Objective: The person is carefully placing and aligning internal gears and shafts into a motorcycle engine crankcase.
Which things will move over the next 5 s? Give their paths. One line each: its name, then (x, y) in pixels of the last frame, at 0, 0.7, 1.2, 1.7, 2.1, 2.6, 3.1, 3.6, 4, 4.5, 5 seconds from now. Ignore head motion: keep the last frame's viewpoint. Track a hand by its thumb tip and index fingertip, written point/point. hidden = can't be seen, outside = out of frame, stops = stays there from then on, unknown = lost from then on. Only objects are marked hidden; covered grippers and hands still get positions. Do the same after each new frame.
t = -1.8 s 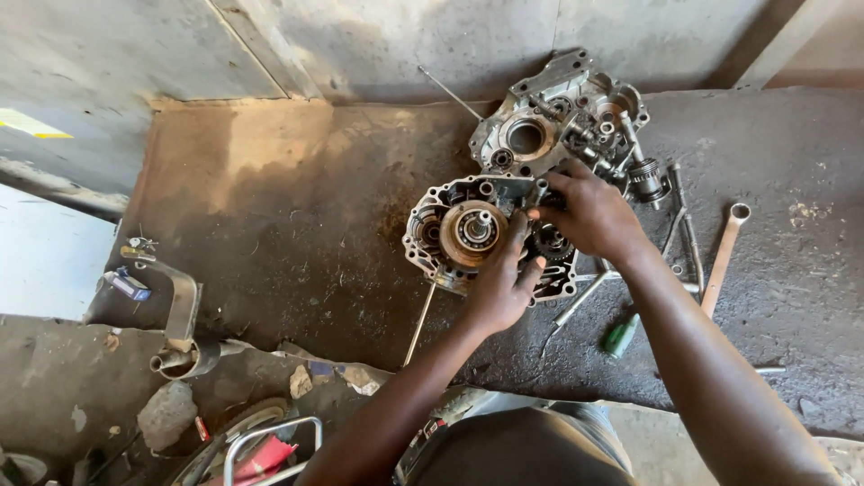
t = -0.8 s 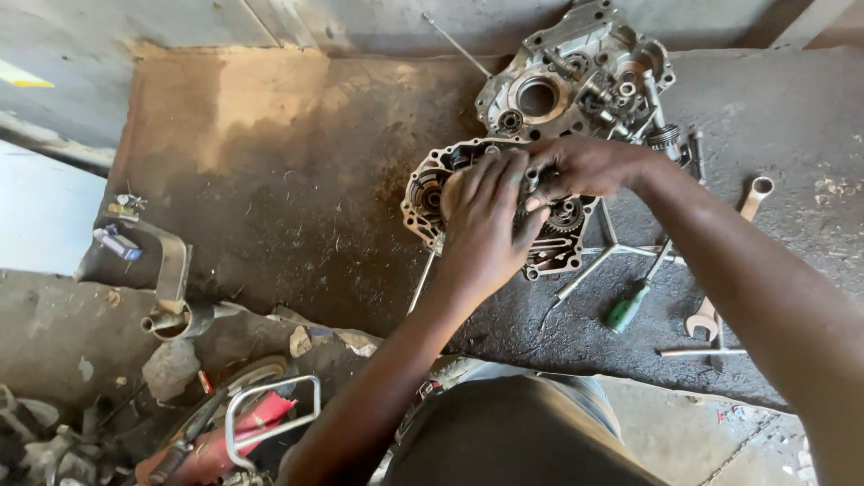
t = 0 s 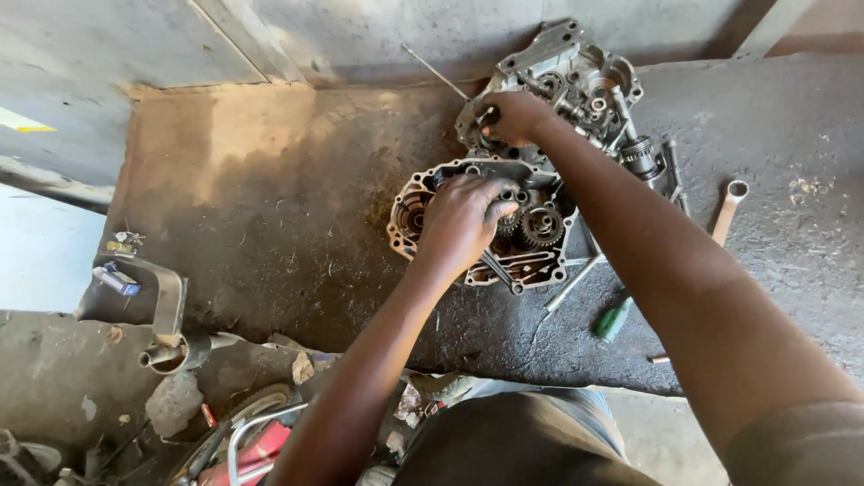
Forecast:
small dark toothed gear: (489, 117) (489, 139) stops
slim transmission shaft with small gears: (509, 209) (511, 203) (511, 205) (510, 205) (506, 212) (517, 220) (517, 225) (516, 229) (516, 232) (518, 226) (520, 218)
transmission shaft with large gear: (541, 225) (541, 225) (541, 225) (541, 225) (541, 225) (544, 242) stops
left hand: (502, 211)/(514, 185) (494, 228)/(458, 180) (481, 215)/(475, 201) (480, 211)/(470, 201) (508, 228)/(480, 174) (534, 212)/(536, 195) (533, 205)/(534, 179) (522, 210)/(536, 180) (530, 230)/(542, 189) (512, 255)/(508, 235) (512, 257)/(509, 239)
right hand: (484, 133)/(478, 114) (502, 234)/(513, 214) (509, 231)/(515, 224) (499, 225)/(509, 222) (524, 285)/(524, 202) (529, 282)/(534, 234) (538, 266)/(537, 222) (536, 275)/(539, 226) (540, 270)/(535, 219) (553, 269)/(537, 223) (545, 272)/(539, 219)

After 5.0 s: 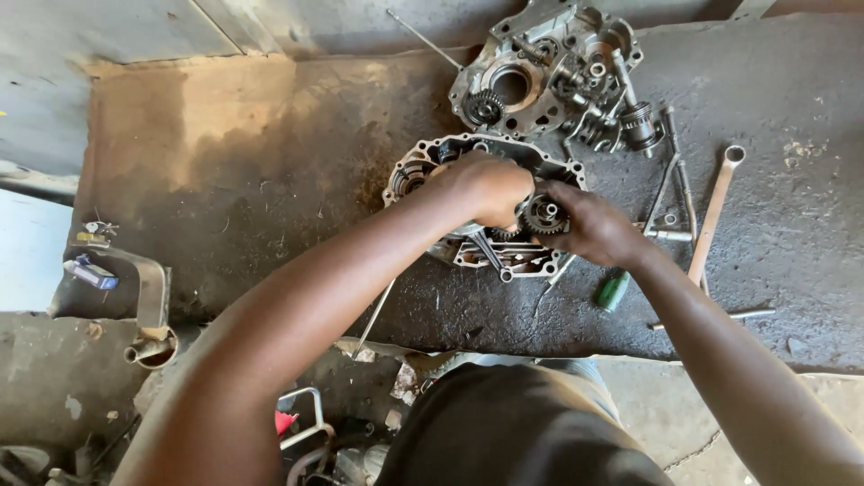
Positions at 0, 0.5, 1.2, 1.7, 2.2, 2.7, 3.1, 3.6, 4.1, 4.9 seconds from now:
slim transmission shaft with small gears: (515, 190) (518, 182) (509, 184) (515, 183) (520, 182) (526, 181) (517, 190) (513, 169) (521, 165) (509, 192)
transmission shaft with large gear: (547, 215) (543, 215) (534, 219) (529, 222) (528, 217) (528, 217) (528, 217) (528, 217) (528, 217) (513, 212)
left hand: (508, 231)/(503, 212) (507, 230)/(517, 211) (506, 215)/(516, 188) (516, 199)/(526, 173) (533, 200)/(522, 175) (511, 210)/(500, 195) (478, 260)/(479, 267) (484, 242)/(480, 251) (481, 217)/(487, 193) (527, 168)/(514, 173)
right hand: (542, 244)/(534, 191) (526, 258)/(524, 195) (505, 232)/(525, 213) (506, 213)/(531, 213) (505, 205)/(518, 198) (521, 232)/(509, 209) (496, 227)/(494, 201) (513, 213)/(501, 191) (499, 219)/(495, 190) (523, 232)/(533, 181)

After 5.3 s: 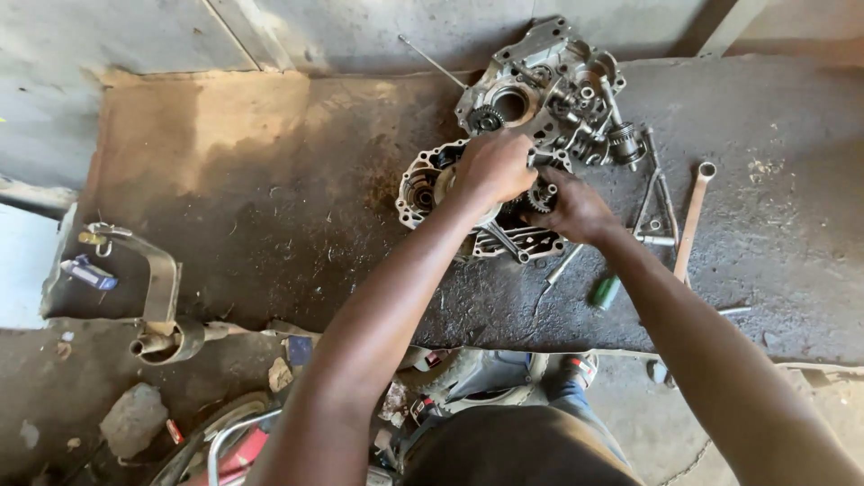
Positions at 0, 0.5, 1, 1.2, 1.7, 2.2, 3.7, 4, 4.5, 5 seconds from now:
slim transmission shaft with small gears: (514, 198) (516, 204) (518, 203) (519, 202) (520, 201) hidden (531, 180) (534, 188) (520, 172) (510, 185)
left hand: (531, 175)/(521, 176) (524, 212)/(529, 194) (523, 200)/(530, 188) (516, 206)/(526, 190) (512, 192)/(534, 180) (540, 202)/(554, 182) (528, 189)/(539, 172) (529, 201)/(545, 181) (502, 191)/(491, 144) (510, 170)/(479, 126)
right hand: (527, 226)/(534, 186) (532, 228)/(538, 188) (534, 223)/(538, 180) (537, 222)/(540, 177) (538, 220)/(536, 179) (534, 227)/(531, 178) (513, 202)/(532, 177) (512, 211)/(530, 173) (520, 193)/(524, 191) (529, 205)/(539, 203)

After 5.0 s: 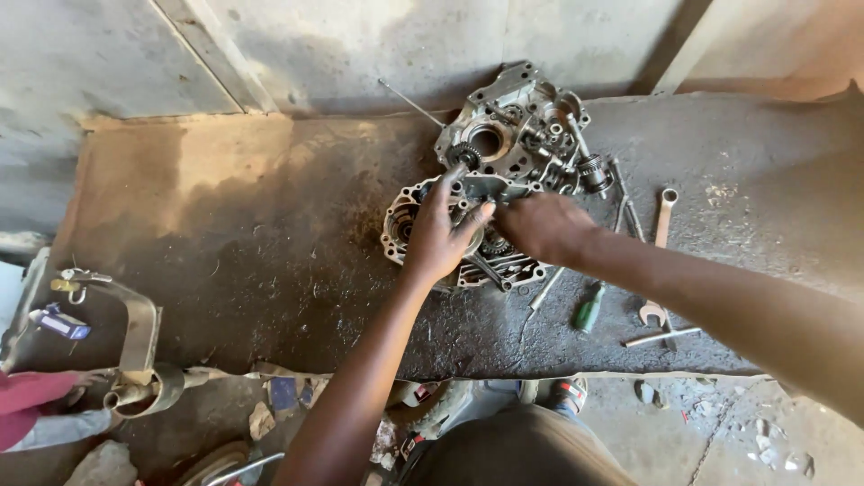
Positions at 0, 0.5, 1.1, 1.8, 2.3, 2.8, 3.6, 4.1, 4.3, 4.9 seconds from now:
left hand: (494, 207)/(462, 167) (524, 231)/(511, 201) (513, 234)/(501, 207) (520, 236)/(508, 215) (518, 228)/(501, 215) (475, 217)/(479, 185) (467, 213)/(481, 189) stops
right hand: (513, 238)/(523, 236) (528, 237)/(540, 223) (531, 228)/(538, 229) (533, 229)/(536, 226) (531, 234)/(537, 239) (507, 233)/(512, 227) (505, 241)/(502, 222) (489, 226)/(494, 214) (532, 217)/(529, 203) (529, 227)/(543, 236)

